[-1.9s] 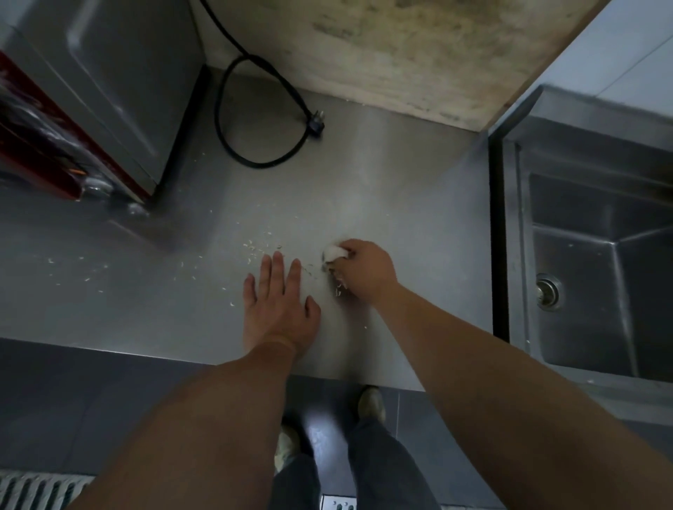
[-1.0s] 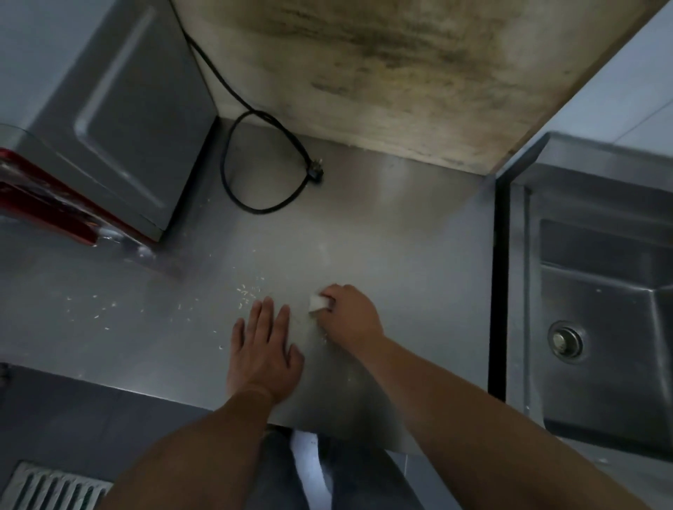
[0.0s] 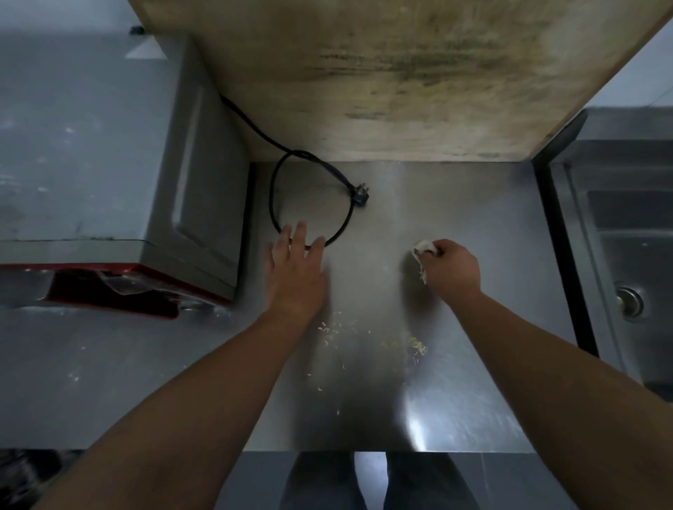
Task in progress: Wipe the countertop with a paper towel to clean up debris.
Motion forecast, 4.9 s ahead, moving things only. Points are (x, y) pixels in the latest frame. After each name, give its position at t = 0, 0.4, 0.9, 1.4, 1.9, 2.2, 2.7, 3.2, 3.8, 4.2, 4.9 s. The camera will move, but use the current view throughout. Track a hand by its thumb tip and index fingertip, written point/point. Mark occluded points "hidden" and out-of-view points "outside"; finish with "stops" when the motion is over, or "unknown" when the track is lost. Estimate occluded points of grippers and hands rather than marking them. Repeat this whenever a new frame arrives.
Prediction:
white paper towel: (424, 251) (404, 243) (383, 241) (386, 228) (373, 176) (334, 225) (310, 183) (309, 189) (307, 198) (306, 204) (320, 245)
black power cord with plug: (303, 155) (303, 155) (303, 158) (300, 175) (293, 150) (295, 145) (283, 139) (278, 131) (274, 133) (275, 136) (299, 155)
left hand: (322, 265)/(318, 234) (296, 244)/(300, 232) (299, 245)/(303, 241) (276, 180)/(279, 179) (249, 158)/(257, 154) (257, 154)/(263, 151) (237, 140)/(244, 138) (224, 128)/(231, 125) (225, 127)/(234, 125) (227, 131)/(235, 130) (284, 155)/(285, 153)
right hand: (423, 253)/(422, 256) (405, 244)/(402, 247) (386, 242)/(385, 242) (389, 232)/(388, 231) (378, 175)/(379, 174) (333, 222)/(336, 216) (313, 186)/(316, 175) (276, 223)/(277, 218) (268, 288)/(261, 281) (311, 211)/(308, 202) (326, 253)/(324, 238)

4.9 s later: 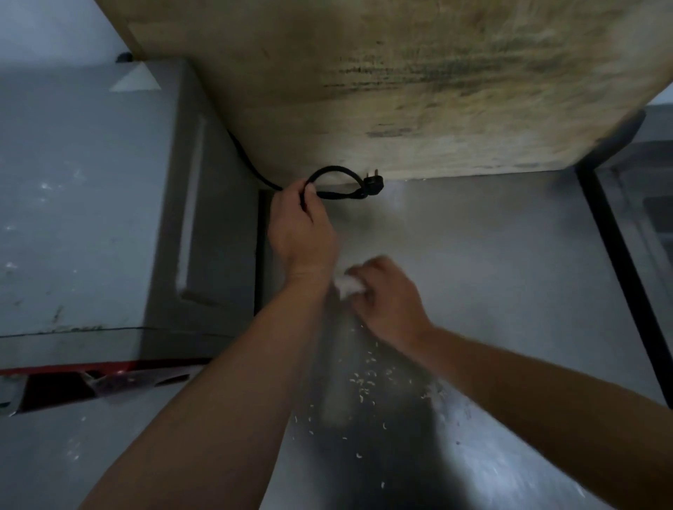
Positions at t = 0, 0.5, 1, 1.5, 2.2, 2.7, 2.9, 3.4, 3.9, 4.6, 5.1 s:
white paper towel: (348, 285) (365, 372) (361, 280) (367, 284) (372, 349) (370, 370) (355, 364) (182, 423) (53, 476) outside outside
black power cord with plug: (321, 187) (321, 185) (313, 203) (313, 203) (313, 203) (313, 203) (313, 203) (313, 203) (313, 203) (313, 203) hidden
left hand: (304, 188)/(304, 185) (339, 265)/(341, 257) (296, 331)/(298, 318) (295, 353)/(284, 321) (281, 395)/(292, 368) (258, 460)/(265, 420) (236, 462)/(246, 422) (95, 483)/(75, 447) outside outside outside
right hand: (356, 295)/(351, 276) (376, 380)/(366, 367) (367, 285)/(365, 270) (370, 291)/(371, 280) (382, 355)/(376, 341) (373, 373)/(368, 358) (360, 368)/(359, 354) (187, 429)/(195, 416) (46, 491)/(68, 460) outside outside

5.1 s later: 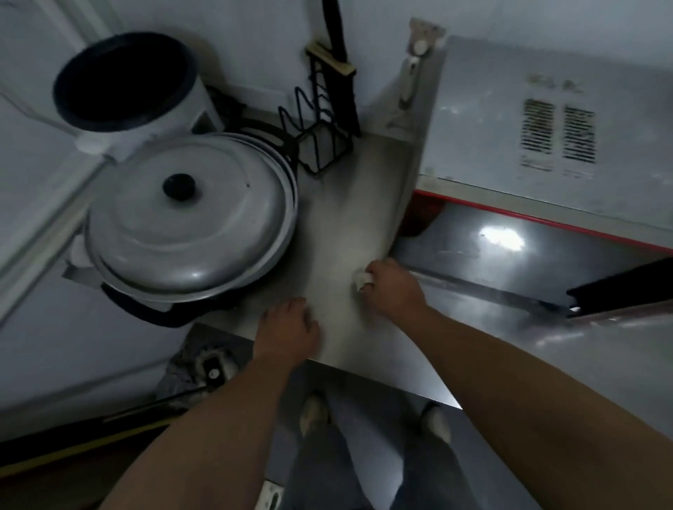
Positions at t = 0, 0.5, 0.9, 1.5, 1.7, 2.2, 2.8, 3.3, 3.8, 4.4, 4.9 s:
white paper towel: (363, 281) (354, 175) (323, 207) (327, 239) (303, 235) (344, 296) (355, 252) (417, 296) (364, 191) (386, 199) (381, 277)
left hand: (314, 321)/(302, 305) (285, 307)/(276, 288) (292, 306)/(283, 277) (293, 310)/(285, 281) (291, 308)/(284, 279) (290, 306)/(284, 277) (290, 306)/(284, 277) (290, 307)/(285, 278) stops
right hand: (365, 285)/(370, 277) (358, 177)/(368, 171) (324, 222)/(330, 211) (330, 251)/(333, 236) (305, 247)/(306, 237) (352, 306)/(349, 294) (335, 270)/(365, 249) (412, 307)/(418, 308) (370, 198)/(373, 193) (346, 212)/(381, 200) (333, 287)/(377, 274)

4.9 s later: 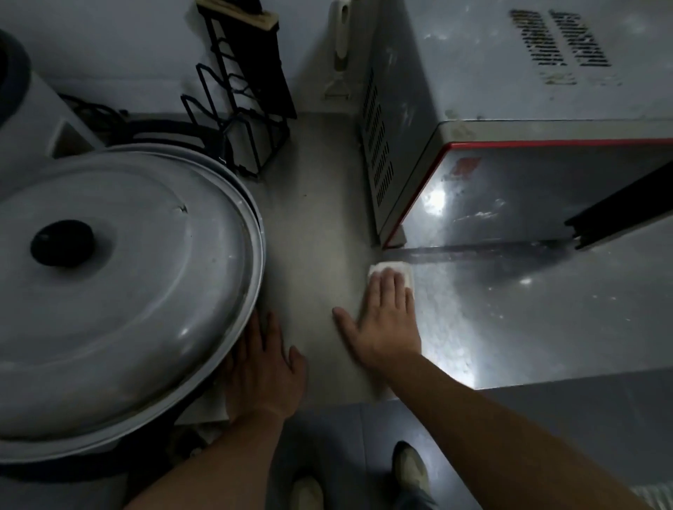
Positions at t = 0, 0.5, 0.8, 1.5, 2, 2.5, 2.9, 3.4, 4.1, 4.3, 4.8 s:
white paper towel: (390, 272) (364, 243) (359, 257) (347, 289) (450, 324) (343, 323) (465, 288) (435, 303) (491, 264) (460, 277) (566, 268)
left hand: (293, 354)/(270, 321) (291, 353)/(268, 319) (292, 354)/(267, 318) (290, 352)/(266, 316) (290, 353)/(267, 314) (289, 354)/(267, 316) (293, 354)/(275, 315) (422, 333)/(418, 296) (485, 328)/(460, 295) (477, 334)/(451, 301) (470, 335)/(454, 296)
right hand: (340, 305)/(380, 271) (346, 277)/(359, 239) (420, 273)/(436, 242) (316, 327)/(328, 291) (449, 358)/(444, 331) (349, 369)/(334, 337) (471, 313)/(457, 295) (431, 350)/(422, 324) (496, 292)/(481, 270) (468, 301)/(450, 283) (567, 299)/(559, 276)

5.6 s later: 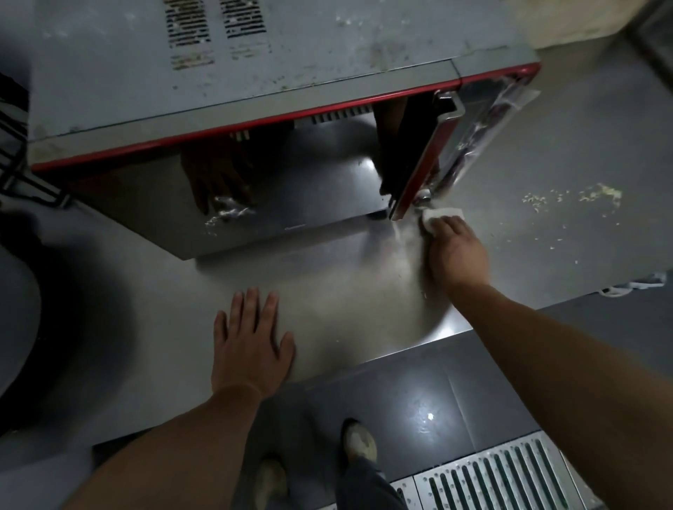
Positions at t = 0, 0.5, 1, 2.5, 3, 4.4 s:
white paper towel: (441, 218) (309, 257) (320, 258) (347, 285) (432, 236) (442, 271)
left hand: (287, 330)/(268, 292) (286, 334)/(268, 298) (286, 334)/(270, 299) (317, 274)/(306, 245) (329, 286)/(316, 253) (320, 291)/(313, 257)
right hand: (438, 238)/(431, 223) (313, 293)/(309, 268) (313, 289)/(316, 262) (358, 323)/(349, 299) (440, 256)/(439, 248) (446, 289)/(442, 281)

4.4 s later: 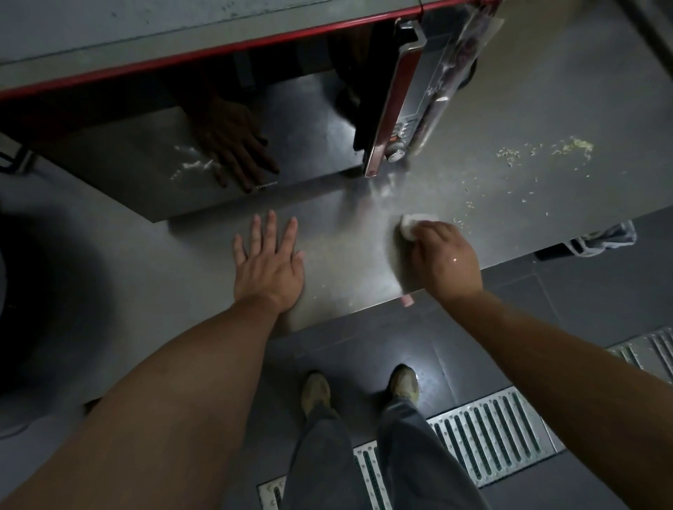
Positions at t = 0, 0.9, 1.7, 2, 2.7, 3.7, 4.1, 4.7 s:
white paper towel: (415, 224) (449, 213) (488, 176) (460, 203) (474, 213) (463, 216) (445, 271) (469, 174)
left hand: (296, 250)/(288, 216) (301, 248)/(289, 214) (387, 223)/(374, 192) (424, 220)/(412, 190) (428, 222)/(413, 190) (423, 224)/(410, 190) (422, 226)/(411, 191) (428, 219)/(412, 189)
right hand: (419, 241)/(416, 235) (452, 235)/(443, 222) (494, 194)/(486, 183) (468, 224)/(459, 212) (482, 236)/(473, 222) (481, 226)/(473, 215) (459, 287)/(445, 279) (491, 182)/(475, 179)

